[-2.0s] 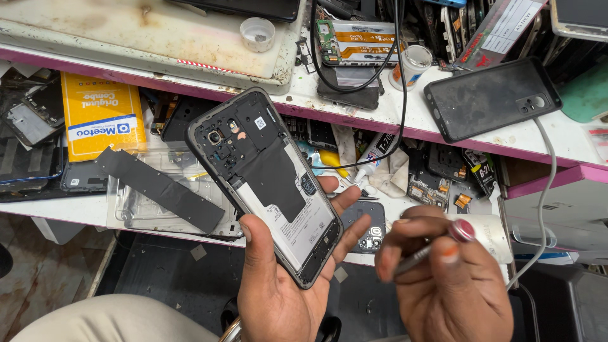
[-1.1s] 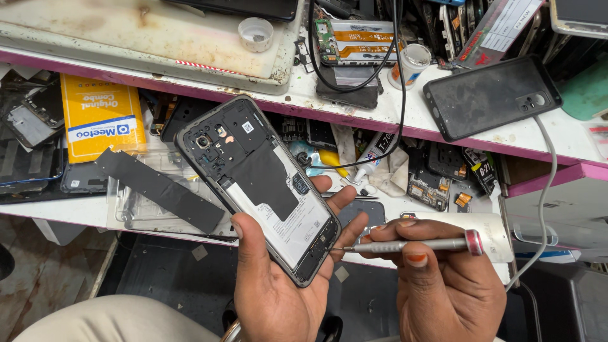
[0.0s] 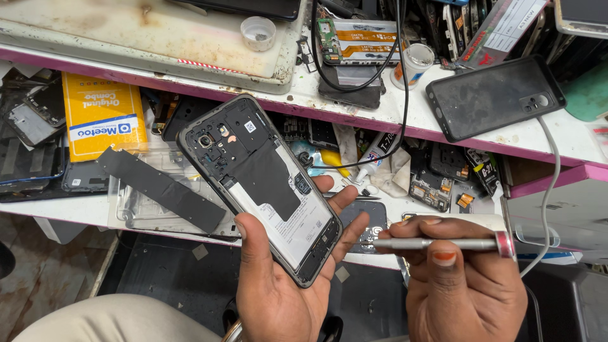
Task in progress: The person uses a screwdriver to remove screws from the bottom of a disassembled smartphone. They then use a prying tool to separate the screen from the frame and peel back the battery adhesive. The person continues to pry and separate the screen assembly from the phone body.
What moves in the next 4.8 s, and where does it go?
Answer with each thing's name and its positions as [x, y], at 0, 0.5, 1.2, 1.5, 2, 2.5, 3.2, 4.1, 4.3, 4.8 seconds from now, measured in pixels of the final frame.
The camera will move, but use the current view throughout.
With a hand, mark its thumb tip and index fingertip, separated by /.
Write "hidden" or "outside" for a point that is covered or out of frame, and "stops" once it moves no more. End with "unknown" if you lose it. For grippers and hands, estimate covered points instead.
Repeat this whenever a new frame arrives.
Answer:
black smartphone with back cover removed: [261, 189] [286, 190] [314, 191] [307, 192] [263, 191] [258, 190] [274, 195] [282, 197] [284, 197] [288, 197]
silver precision screwdriver with red cap: [439, 244] [369, 260] [361, 262] [357, 263] [407, 227] [392, 211] [438, 261] [399, 252] [402, 249] [416, 242]
left hand: [233, 219]/[293, 171] [269, 248]/[315, 183] [303, 265]/[331, 192] [295, 258]/[324, 184] [224, 215]/[297, 167] [221, 218]/[296, 175] [232, 215]/[309, 178] [244, 220]/[317, 188] [248, 218]/[321, 189] [257, 215]/[325, 193]
right hand: [451, 240]/[435, 225] [348, 269]/[374, 214] [347, 266]/[372, 204] [350, 267]/[376, 209] [393, 234]/[425, 189] [382, 224]/[404, 182] [449, 254]/[507, 244] [371, 266]/[427, 239] [384, 256]/[436, 225] [392, 243]/[447, 213]

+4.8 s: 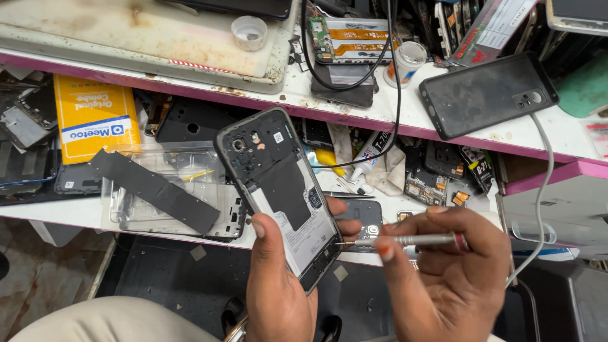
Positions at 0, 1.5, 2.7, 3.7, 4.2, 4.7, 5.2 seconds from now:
black smartphone with back cover removed: [280, 198] [278, 199] [270, 199] stops
silver precision screwdriver with red cap: [409, 240] [406, 234] [418, 196] [412, 244] [342, 279] [460, 237] [409, 236]
left hand: [248, 217]/[318, 193] [249, 217]/[319, 196] [243, 218]/[305, 188] [238, 217]/[302, 183] [250, 214]/[311, 192] [250, 211]/[300, 183] [244, 213]/[304, 189]
right hand: [385, 242]/[439, 211] [392, 243]/[454, 186] [379, 220]/[440, 157] [369, 247]/[467, 223] [339, 261]/[337, 248] [396, 243]/[498, 213] [368, 247]/[477, 207]

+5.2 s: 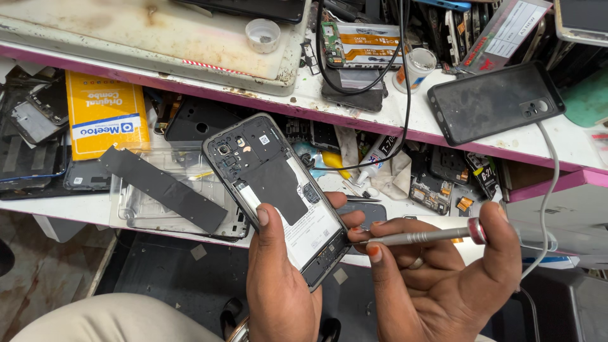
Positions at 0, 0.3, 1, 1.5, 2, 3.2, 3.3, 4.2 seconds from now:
silver precision screwdriver with red cap: [418, 237] [413, 240] [408, 238] [406, 236] [414, 234] [430, 237] [457, 232] [417, 233]
left hand: [255, 208]/[313, 187] [255, 210]/[311, 183] [258, 210]/[311, 185] [276, 209]/[313, 189] [258, 215]/[310, 184] [259, 212]/[314, 188] stops
right hand: [375, 246]/[487, 209] [368, 248]/[475, 213] [387, 243]/[462, 210] [383, 239]/[455, 201] [400, 235]/[464, 200] [422, 240]/[499, 209] [445, 236]/[539, 209] [407, 236]/[479, 202]

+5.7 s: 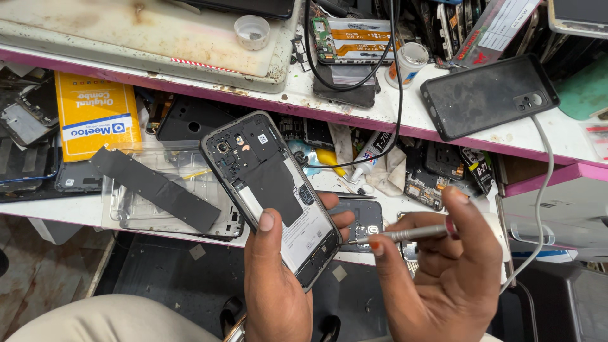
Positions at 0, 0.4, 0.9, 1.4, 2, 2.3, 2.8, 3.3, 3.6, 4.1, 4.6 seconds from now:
black smartphone with back cover removed: [272, 198] [271, 198] [272, 198] [271, 194] [277, 190] [294, 191] [313, 198] [321, 202] [302, 193] [315, 199] [349, 224]
silver precision screwdriver with red cap: [404, 235] [413, 237] [431, 228] [380, 231] [354, 250] [355, 247] [359, 242] [361, 241] [359, 239] [358, 240] [368, 246]
left hand: [261, 211]/[312, 192] [267, 212]/[310, 192] [270, 211]/[307, 189] [283, 220]/[308, 190] [295, 221]/[313, 193] [314, 234]/[323, 200] [327, 259]/[336, 212] [334, 254]/[343, 213] [313, 246]/[332, 211] [325, 257]/[336, 211] [345, 277]/[334, 187]
right hand: [382, 239]/[458, 193] [398, 240]/[474, 198] [413, 234]/[508, 193] [383, 249]/[426, 173] [340, 262]/[380, 182] [340, 258]/[387, 175] [337, 256]/[395, 176] [343, 249]/[385, 180] [347, 251]/[383, 182] [343, 251]/[381, 180] [337, 252]/[379, 185]

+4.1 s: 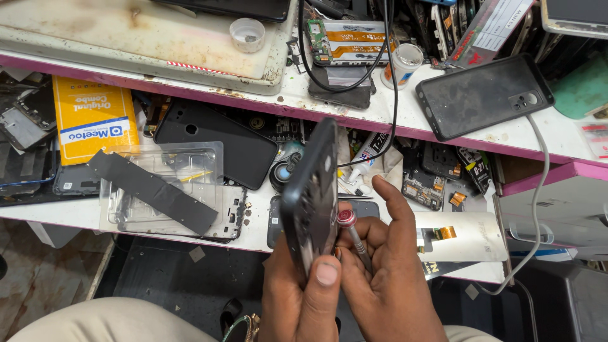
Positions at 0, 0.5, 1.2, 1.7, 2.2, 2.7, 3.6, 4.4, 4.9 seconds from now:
black smartphone with back cover removed: [314, 201] [348, 225] [278, 194] [260, 202] [262, 203] [257, 202] stops
silver precision screwdriver with red cap: [357, 242] [367, 248] [396, 226] [439, 235] [427, 233] [459, 231] [424, 212] [426, 213] [431, 213]
left hand: [324, 258]/[335, 213] [344, 277]/[333, 189] [277, 234]/[317, 197] [251, 216]/[294, 184] [253, 214]/[295, 184] [255, 217]/[291, 186] stops
right hand: [342, 253]/[380, 182] [337, 254]/[378, 187] [373, 242]/[379, 204] [457, 226]/[443, 218] [445, 223]/[432, 214] [472, 224]/[453, 218] [413, 207]/[415, 205] [398, 211]/[402, 208] [404, 212]/[411, 207]

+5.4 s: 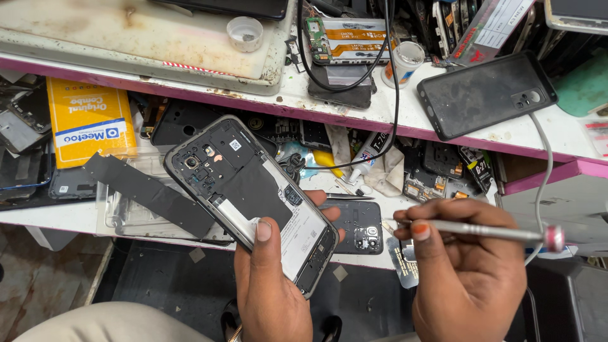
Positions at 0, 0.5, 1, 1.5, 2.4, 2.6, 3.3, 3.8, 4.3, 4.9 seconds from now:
black smartphone with back cover removed: [255, 203] [265, 205] [273, 204] [275, 207] [282, 205] stops
silver precision screwdriver with red cap: [480, 231] [425, 229] [414, 239] [416, 234] [417, 229] [415, 227] [409, 229] [411, 227] [413, 223] [385, 220]
left hand: [256, 216]/[286, 188] [260, 219]/[292, 188] [259, 225]/[301, 191] [248, 222]/[305, 187] [234, 227]/[306, 187] [237, 226]/[302, 187] [277, 225]/[310, 191] [260, 231]/[303, 192] [264, 226]/[307, 194] [274, 233]/[316, 202]
right hand: [422, 223]/[455, 203] [380, 236]/[505, 193] [385, 237]/[461, 207] [398, 245]/[455, 207] [414, 236]/[457, 191] [410, 235]/[450, 188] [405, 232]/[442, 192] [394, 232]/[452, 181] [404, 232]/[473, 173] [365, 243]/[361, 230]

